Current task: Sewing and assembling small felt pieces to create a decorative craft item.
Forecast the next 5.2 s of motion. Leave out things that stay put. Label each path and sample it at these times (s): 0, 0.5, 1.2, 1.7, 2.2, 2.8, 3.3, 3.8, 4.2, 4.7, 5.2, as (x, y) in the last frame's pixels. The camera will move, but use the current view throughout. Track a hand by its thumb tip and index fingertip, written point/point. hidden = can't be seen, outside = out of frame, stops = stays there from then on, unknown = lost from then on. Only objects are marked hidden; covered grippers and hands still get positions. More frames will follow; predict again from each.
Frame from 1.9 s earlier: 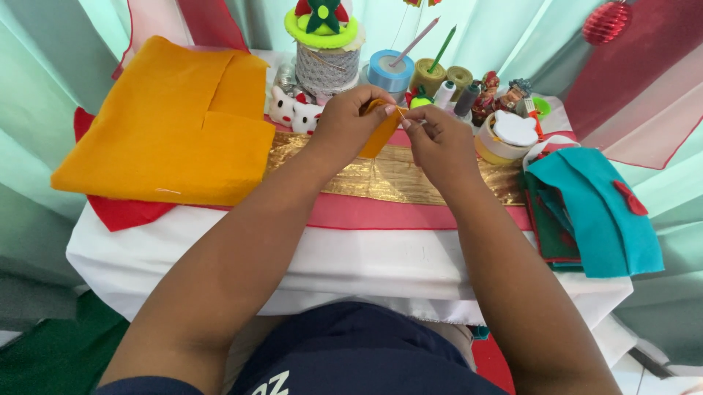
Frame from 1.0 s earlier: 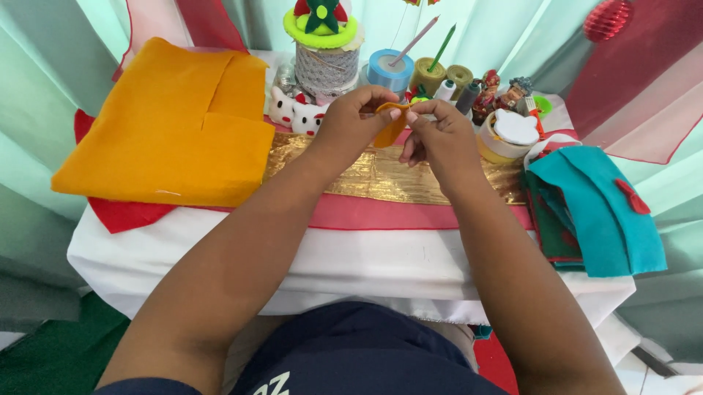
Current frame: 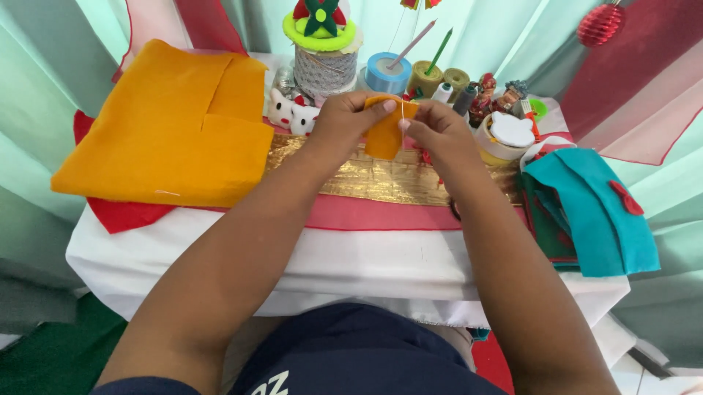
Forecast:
small orange felt piece: (387, 129) (388, 128) (384, 127) (390, 140) (384, 133) (392, 142) (391, 146) (387, 139) (381, 126) (383, 130) (387, 151)
sewing needle with white thread: (403, 112) (406, 116) (399, 115) (407, 126) (401, 120) (411, 122) (467, 101) (461, 94) (395, 129) (419, 107) (469, 110)
left hand: (394, 102)/(394, 100) (391, 95)/(392, 103) (393, 108)/(390, 108) (400, 124)/(396, 122) (396, 114)/(398, 118) (403, 127)/(399, 124) (405, 130)/(402, 129) (399, 124)/(396, 125) (389, 110)/(388, 112) (392, 110)/(389, 107) (401, 135)/(404, 130)
right hand: (399, 126)/(400, 113) (391, 122)/(395, 129) (417, 110)/(408, 105) (412, 113)/(411, 115) (386, 133)/(416, 76) (422, 102)/(404, 110) (485, 89)/(481, 92) (470, 86)/(467, 89) (392, 132)/(400, 126) (429, 108)/(422, 106) (475, 104)/(480, 91)

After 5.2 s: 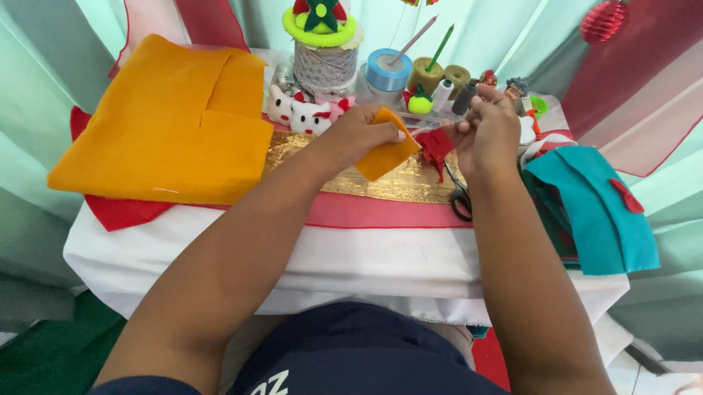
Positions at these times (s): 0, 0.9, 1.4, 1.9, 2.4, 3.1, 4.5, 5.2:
small orange felt piece: (388, 149) (391, 162) (391, 128) (382, 120) (378, 121) (378, 122) (380, 116) (389, 145)
sewing needle with white thread: (470, 108) (531, 96) (421, 103) (403, 106) (397, 109) (396, 109) (395, 105) (411, 119)
left hand: (403, 133)/(405, 128) (411, 151)/(412, 149) (399, 109)/(402, 103) (392, 96)/(394, 89) (388, 94)/(388, 96) (389, 98)/(391, 97) (386, 98)/(387, 92) (400, 127)/(406, 123)
right hand: (476, 101)/(481, 89) (547, 99)/(558, 79) (436, 106)/(421, 98) (411, 106)/(402, 100) (410, 115)/(400, 108) (409, 116)/(399, 109) (397, 128)/(407, 112) (425, 102)/(411, 111)

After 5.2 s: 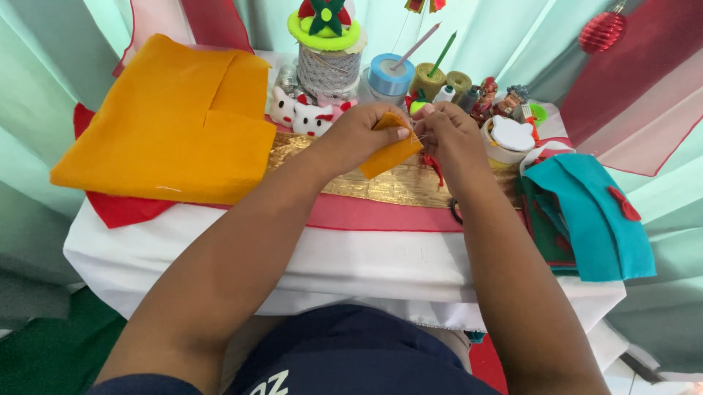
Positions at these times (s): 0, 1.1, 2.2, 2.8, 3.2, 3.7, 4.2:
small orange felt piece: (392, 148) (394, 166) (393, 138) (393, 145) (395, 148) (398, 162) (398, 167)
sewing needle with white thread: (415, 123) (491, 95) (423, 124) (413, 129) (416, 127) stops
left hand: (404, 130)/(410, 127) (410, 155)/(417, 148) (402, 127)/(407, 120) (405, 127)/(411, 123) (409, 130)/(414, 122) (416, 146)/(421, 135) (418, 151)/(422, 144)
right hand: (429, 107)/(415, 115) (512, 88)/(508, 94) (436, 123)/(427, 118) (426, 132)/(416, 122) (425, 131)/(414, 127) (425, 124)/(418, 124) (427, 121)/(420, 121)

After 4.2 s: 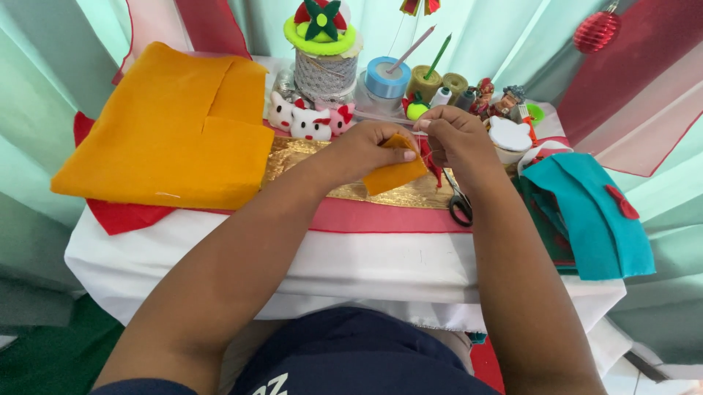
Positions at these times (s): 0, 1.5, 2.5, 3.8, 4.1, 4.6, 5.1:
small orange felt piece: (395, 169) (391, 127) (384, 133) stops
sewing needle with white thread: (417, 129) (419, 124) (402, 118) stops
left hand: (414, 153)/(419, 146) (392, 110)/(398, 103) (389, 109)/(391, 107) (392, 111)/(396, 108) (392, 113)/(396, 109) (392, 113)/(396, 110) (398, 116)/(401, 111)
right hand: (424, 123)/(417, 123) (427, 120)/(431, 94) (406, 119)/(407, 124) stops

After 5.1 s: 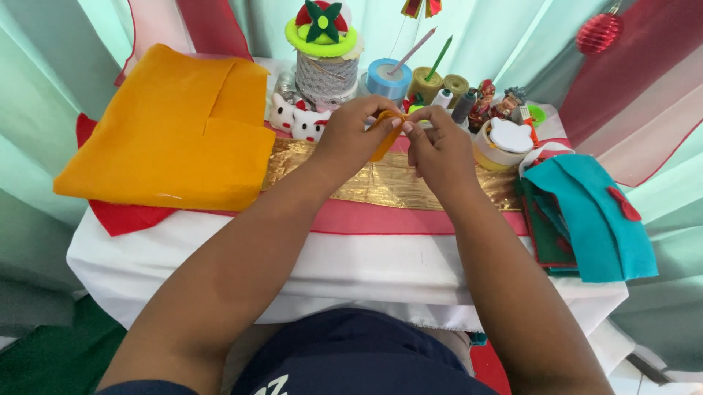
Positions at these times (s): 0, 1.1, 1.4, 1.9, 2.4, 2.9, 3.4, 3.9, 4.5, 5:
small orange felt piece: (386, 136) (386, 128) (389, 133) (392, 135) (391, 136) (383, 130) (383, 124) (396, 148) (391, 144) (394, 160)
sewing needle with white thread: (403, 121) (398, 118) (400, 121) (403, 116) (410, 113) (408, 125) (397, 130) (417, 121) (426, 113) (445, 102)
left hand: (400, 118)/(402, 113) (392, 111)/(394, 100) (394, 112)/(396, 101) (400, 117)/(403, 107) (397, 114)/(401, 104) (388, 105)/(392, 99) (386, 103)/(391, 96) (404, 133)/(411, 126) (397, 125)/(405, 118) (405, 142)/(414, 138)
right hand: (409, 123)/(407, 125) (390, 135)/(422, 94) (391, 134)/(419, 93) (395, 134)/(411, 109) (417, 112)/(409, 114) (414, 122)/(411, 121) (397, 128)/(396, 131) (418, 111)/(413, 113) (435, 105)/(429, 106) (460, 96)/(451, 97)

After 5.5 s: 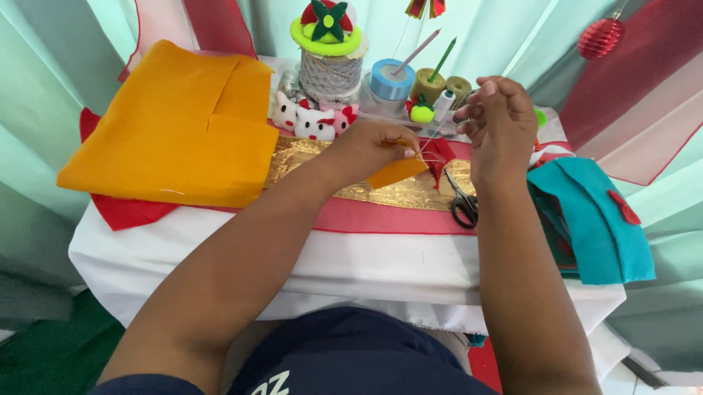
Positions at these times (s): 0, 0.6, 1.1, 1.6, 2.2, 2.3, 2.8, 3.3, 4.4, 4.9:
small orange felt piece: (397, 168) (395, 172) (393, 171) (394, 169) (385, 133) (379, 129) (379, 111) (384, 107) (383, 123) (380, 120)
sewing needle with white thread: (477, 91) (512, 51) (520, 54) (524, 50) (403, 110) (394, 112) stops
left hand: (413, 153)/(420, 148) (409, 155)/(414, 160) (408, 153)/(414, 158) (409, 151)/(414, 156) (388, 109)/(391, 105) (382, 102)/(387, 100) (379, 95)/(385, 91) (380, 95)/(384, 90) (387, 105)/(389, 103) (385, 101)/(389, 102)
right hand: (493, 85)/(484, 83) (522, 48)/(515, 47) (531, 51)/(525, 52) (533, 48)/(529, 50) (410, 104)/(402, 97) (400, 113)/(392, 105) (404, 106)/(398, 106) (405, 113)/(405, 115) (407, 105)/(402, 110) (405, 115)/(397, 121)

